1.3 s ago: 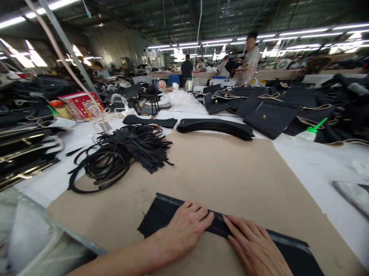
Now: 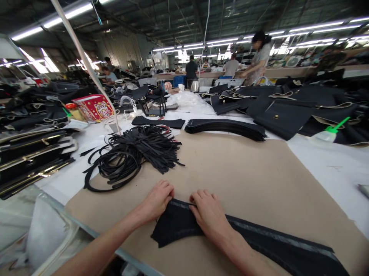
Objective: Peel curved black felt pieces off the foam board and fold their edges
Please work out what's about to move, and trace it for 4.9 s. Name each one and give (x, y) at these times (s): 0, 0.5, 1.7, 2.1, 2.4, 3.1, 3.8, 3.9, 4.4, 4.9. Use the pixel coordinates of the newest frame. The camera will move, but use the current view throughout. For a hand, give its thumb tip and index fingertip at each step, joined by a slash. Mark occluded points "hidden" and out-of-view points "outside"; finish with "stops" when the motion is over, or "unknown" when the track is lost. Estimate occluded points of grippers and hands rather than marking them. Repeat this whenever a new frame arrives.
curved black felt piece: (234, 226) (235, 225) (239, 232) (216, 226) (218, 227) (232, 232) (240, 234) (243, 237) (256, 240) (259, 241)
left hand: (170, 196)/(172, 199) (171, 199)/(174, 202) (176, 215)/(191, 208) (181, 215)/(196, 208) (183, 214)/(197, 211) (199, 221)/(211, 218) (215, 223)/(229, 220) (221, 229)/(238, 223) (229, 234)/(244, 228) (232, 235)/(248, 228)
right hand: (193, 205)/(191, 204) (193, 201)/(190, 203) (195, 215)/(190, 212) (216, 219)/(215, 220) (223, 225)/(221, 223) (236, 230)/(236, 231) (250, 237)/(242, 233) (250, 238)/(243, 233) (270, 242)/(270, 243) (288, 252)/(281, 249)

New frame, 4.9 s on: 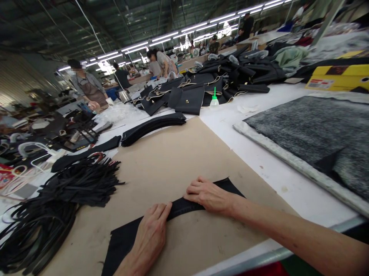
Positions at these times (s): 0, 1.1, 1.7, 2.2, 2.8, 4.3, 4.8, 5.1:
curved black felt piece: (178, 207) (170, 212) (171, 211) (176, 209) stops
left hand: (161, 218)/(172, 203) (186, 207)/(196, 195) (189, 205)/(201, 189) (195, 202)/(205, 190) (204, 200)/(209, 186) (218, 197)/(225, 187) stops
right hand: (192, 201)/(190, 202) (204, 196)/(200, 196) (217, 188)/(214, 191) (232, 184)/(220, 186) (235, 189)/(215, 183) (229, 178)/(228, 180) (226, 175)/(228, 179) (226, 174)/(227, 179)

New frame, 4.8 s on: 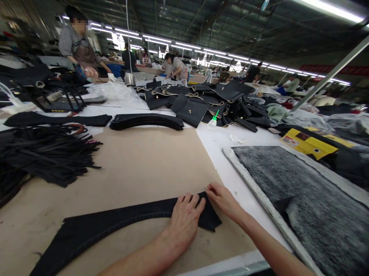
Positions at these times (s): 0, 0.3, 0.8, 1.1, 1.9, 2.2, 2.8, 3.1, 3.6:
right hand: (208, 190)/(209, 194) (209, 189)/(208, 194) (208, 189)/(207, 193) (208, 189)/(207, 193) (217, 197)/(208, 190) (213, 193)/(209, 193) (208, 189)/(209, 193) stops

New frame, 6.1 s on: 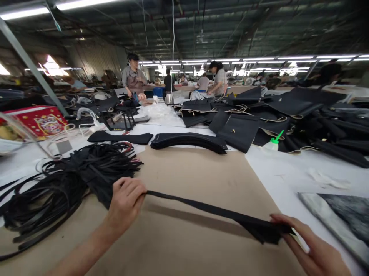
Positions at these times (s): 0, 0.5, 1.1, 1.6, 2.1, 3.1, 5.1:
curved black felt piece: (193, 204) (198, 207) (193, 176) (195, 168) (194, 169) (201, 229) (190, 237)
left hand: (142, 195)/(145, 198) (146, 194)/(154, 193) (155, 171)/(158, 169) (172, 172)/(175, 163) (169, 166)/(170, 161) (145, 226)/(163, 219) (168, 271)/(177, 255)
right hand: (283, 237)/(275, 225) (278, 228)/(266, 215) (258, 184)/(256, 181) (244, 176)/(239, 170) (229, 173)/(225, 167) (264, 238)/(251, 231) (193, 260)/(200, 266)

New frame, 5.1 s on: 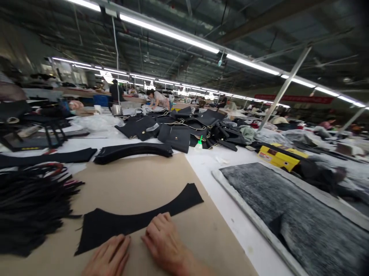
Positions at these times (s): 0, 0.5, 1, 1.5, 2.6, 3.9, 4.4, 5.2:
curved black felt piece: (144, 220) (150, 214) (151, 214) (149, 213) hidden (153, 215) stops
squeeze bottle with green nozzle: (198, 146) (198, 146) (198, 146) (198, 146) (198, 146) (201, 142) (176, 192) outside
crumpled white cloth: (222, 160) (222, 160) (222, 160) (222, 160) (222, 160) hidden hidden (167, 251)
left hand: (126, 254)/(133, 239) (115, 240)/(129, 226) (119, 240)/(131, 229) (116, 239)/(128, 232) unknown
right hand: (147, 234)/(152, 234) (145, 233)/(136, 226) (145, 233)/(137, 229) (144, 233)/(136, 229) (202, 172)/(200, 171) (197, 145)/(201, 145) (171, 201)/(171, 193) (159, 270)/(156, 257)

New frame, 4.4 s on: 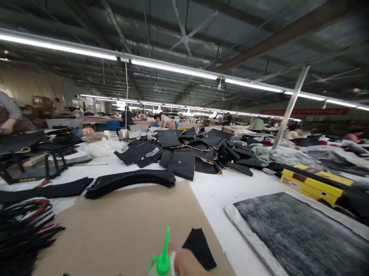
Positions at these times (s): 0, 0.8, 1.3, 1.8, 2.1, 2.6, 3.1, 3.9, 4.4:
squeeze bottle with green nozzle: (162, 268) outside outside outside outside outside outside outside outside
right hand: outside/(157, 265) outside outside outside outside outside outside outside outside

